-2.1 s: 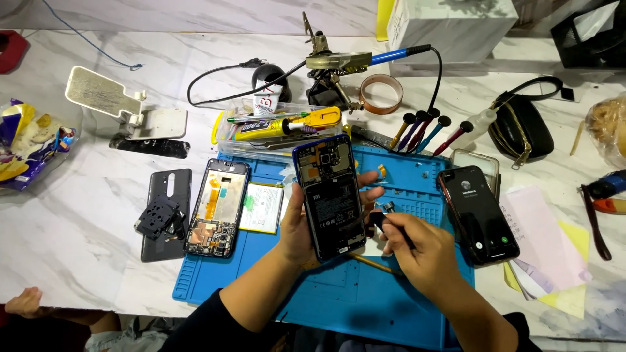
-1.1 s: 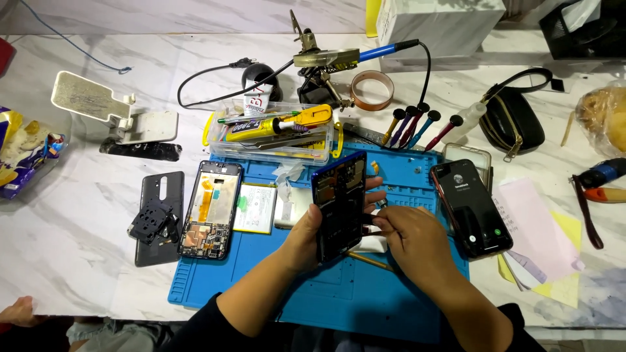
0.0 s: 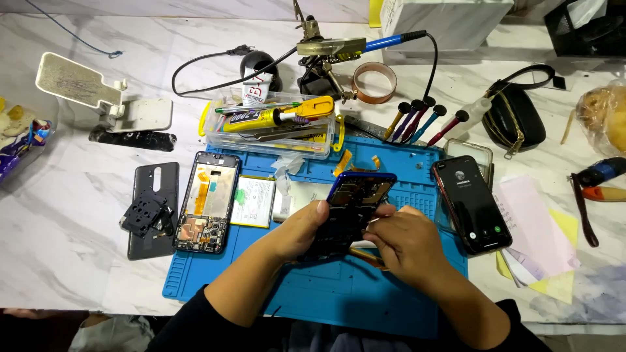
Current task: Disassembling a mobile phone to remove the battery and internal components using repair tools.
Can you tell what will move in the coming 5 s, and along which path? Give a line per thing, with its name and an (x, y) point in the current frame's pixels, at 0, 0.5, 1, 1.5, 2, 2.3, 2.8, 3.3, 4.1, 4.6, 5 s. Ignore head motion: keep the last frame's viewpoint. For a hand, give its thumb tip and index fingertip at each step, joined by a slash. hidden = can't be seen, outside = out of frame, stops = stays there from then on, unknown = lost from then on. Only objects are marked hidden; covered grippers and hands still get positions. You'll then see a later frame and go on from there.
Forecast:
blue phone with exposed black battery: (347, 215) (329, 205) (328, 205) (326, 206) (326, 208) (334, 203) (337, 202) (340, 202) (300, 175) stops
thin flat metal pry tool: hidden (368, 225) hidden hidden hidden hidden hidden hidden (490, 186) (543, 210) (551, 209)
left hand: (323, 203)/(351, 221) (280, 191)/(364, 173) (292, 201)/(362, 192) (301, 215)/(359, 194) (308, 219)/(355, 189) (306, 191)/(364, 180) (314, 183)/(365, 179) (305, 182)/(378, 194) (275, 160)/(329, 153) (289, 164)/(332, 151) (286, 166)/(329, 153)
right hand: (368, 235)/(368, 237) (366, 225)/(371, 235) (372, 227)/(375, 234) (374, 224)/(378, 234) (375, 227)/(377, 233) (376, 225)/(382, 235) (374, 228)/(378, 235) (370, 227)/(377, 239) (476, 191)/(483, 186) (509, 227)/(543, 200) (519, 215)/(556, 196)

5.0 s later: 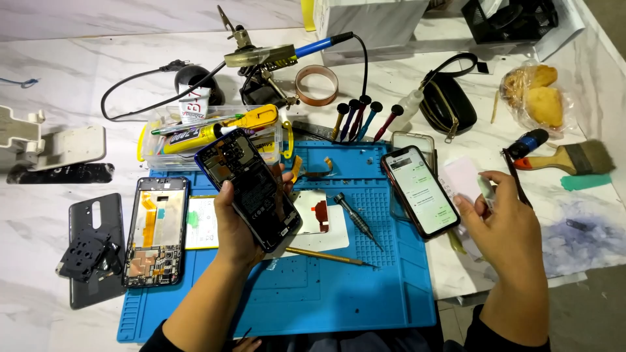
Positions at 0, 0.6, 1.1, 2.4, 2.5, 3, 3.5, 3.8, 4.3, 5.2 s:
blue phone with exposed black battery: (249, 191) (255, 195) (238, 193) (244, 194) (243, 193) (239, 198) (239, 197) (238, 202) (238, 200) (233, 186)
thin flat metal pry tool: (485, 189) (362, 217) (276, 231) (282, 234) (282, 235) (277, 244) hidden hidden hidden (313, 211)
left hand: (228, 184)/(275, 164) (210, 189)/(281, 165) (208, 199)/(253, 166) (221, 199)/(257, 169) (222, 204)/(253, 168) (222, 212)/(245, 174) (217, 215)/(247, 174) (222, 231)/(243, 177) (277, 217)/(215, 177) (173, 181)/(244, 149)
right hand: (460, 198)/(488, 176) (368, 230)/(367, 209) (294, 237)/(290, 230) (297, 243)/(295, 238) (296, 245)/(292, 241) (289, 257)/(283, 244) (289, 259)/(284, 246) (283, 251)/(286, 255) (287, 249)/(285, 245) (315, 201)/(313, 205)

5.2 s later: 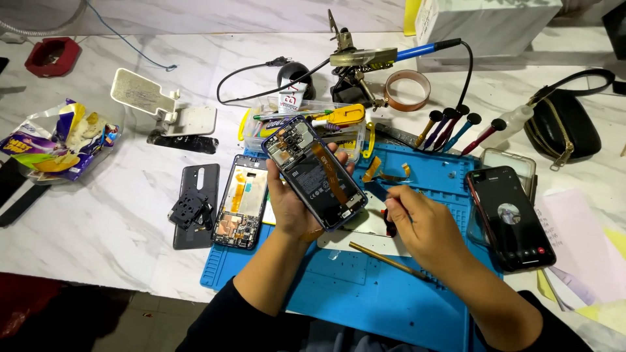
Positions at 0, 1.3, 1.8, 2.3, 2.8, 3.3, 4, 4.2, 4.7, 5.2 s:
blue phone with exposed black battery: (314, 173) (340, 191) (346, 201) (348, 200) (348, 202) (340, 191) (330, 186) (331, 187) (343, 195) (352, 198)
thin flat metal pry tool: (385, 210) (374, 219) (369, 230) (371, 229) (368, 231) (372, 220) (375, 211) (375, 213) stops
left hand: (267, 160)/(330, 141) (304, 154)/(371, 170) (319, 158)/(369, 186) (323, 159)/(372, 188) (326, 159)/(374, 190) (299, 156)/(362, 167) (285, 168)/(350, 157) (285, 167)/(352, 152) (306, 167)/(372, 171) (318, 177)/(383, 187)
right hand: (390, 201)/(386, 204) (388, 218)/(387, 226) (379, 225)/(386, 238) (382, 223)/(385, 235) (381, 227)/(379, 231) (384, 216)/(383, 228) (385, 210)/(382, 218) (387, 212)/(383, 221) (386, 217)/(391, 229) (394, 203)/(393, 218)

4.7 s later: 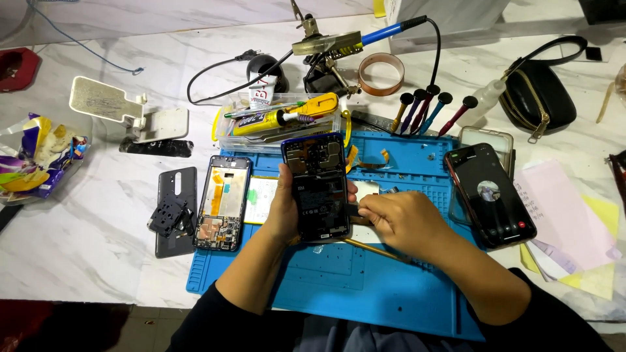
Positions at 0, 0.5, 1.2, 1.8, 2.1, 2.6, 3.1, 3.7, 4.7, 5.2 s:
blue phone with exposed black battery: (318, 188) (326, 189) (316, 189) (321, 188) (318, 188) (319, 188) (313, 184) (313, 179) (307, 183) (312, 174)
thin flat metal pry tool: (354, 210) (353, 207) (355, 202) hidden hidden hidden (376, 176) (372, 170) hidden hidden
left hand: (276, 163)/(346, 160) (289, 172)/(358, 176) (270, 183)/(335, 152) (314, 182)/(344, 150) (321, 182)/(334, 147) (324, 182)/(339, 150) (286, 173)/(329, 146) (272, 165)/(326, 136) (270, 167)/(331, 137) (280, 159)/(334, 128)
right hand: (363, 205)/(370, 216) (371, 190)/(372, 205) (358, 193)/(367, 204) (358, 192)/(372, 209) (358, 194)/(371, 207) (358, 198)/(368, 208) (387, 170)/(394, 184) (379, 179)/(380, 166) (418, 166)/(405, 158) (410, 150)/(406, 157)

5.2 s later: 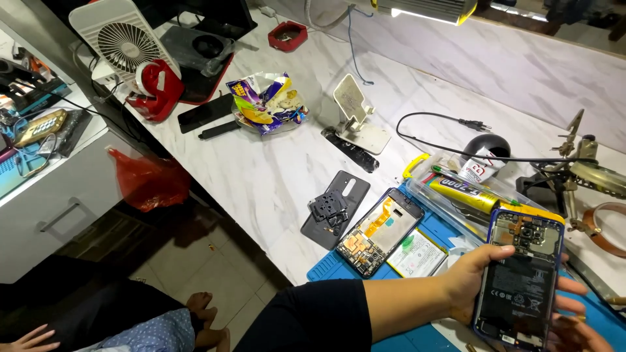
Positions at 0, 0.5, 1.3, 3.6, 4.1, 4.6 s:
blue phone with exposed black battery: (518, 280) (520, 275) (533, 298) (533, 309) (533, 310) (539, 316)
left hand: (510, 249)/(566, 255) (528, 282)/(555, 270) (536, 310)/(563, 297) (518, 296)/(547, 294) (519, 302)/(549, 294) (528, 308)/(562, 311)
right hand: (570, 313)/(554, 314) outside/(549, 329) (545, 348)/(539, 348) unknown

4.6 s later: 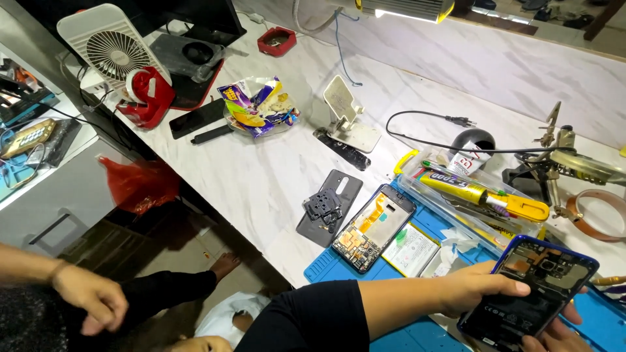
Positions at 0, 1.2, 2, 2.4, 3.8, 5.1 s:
right hand: (571, 339)/(567, 320) (523, 341)/(520, 332) (521, 340)/(515, 331) (523, 339)/(519, 334) (522, 339)/(517, 330) (523, 339)/(517, 327)

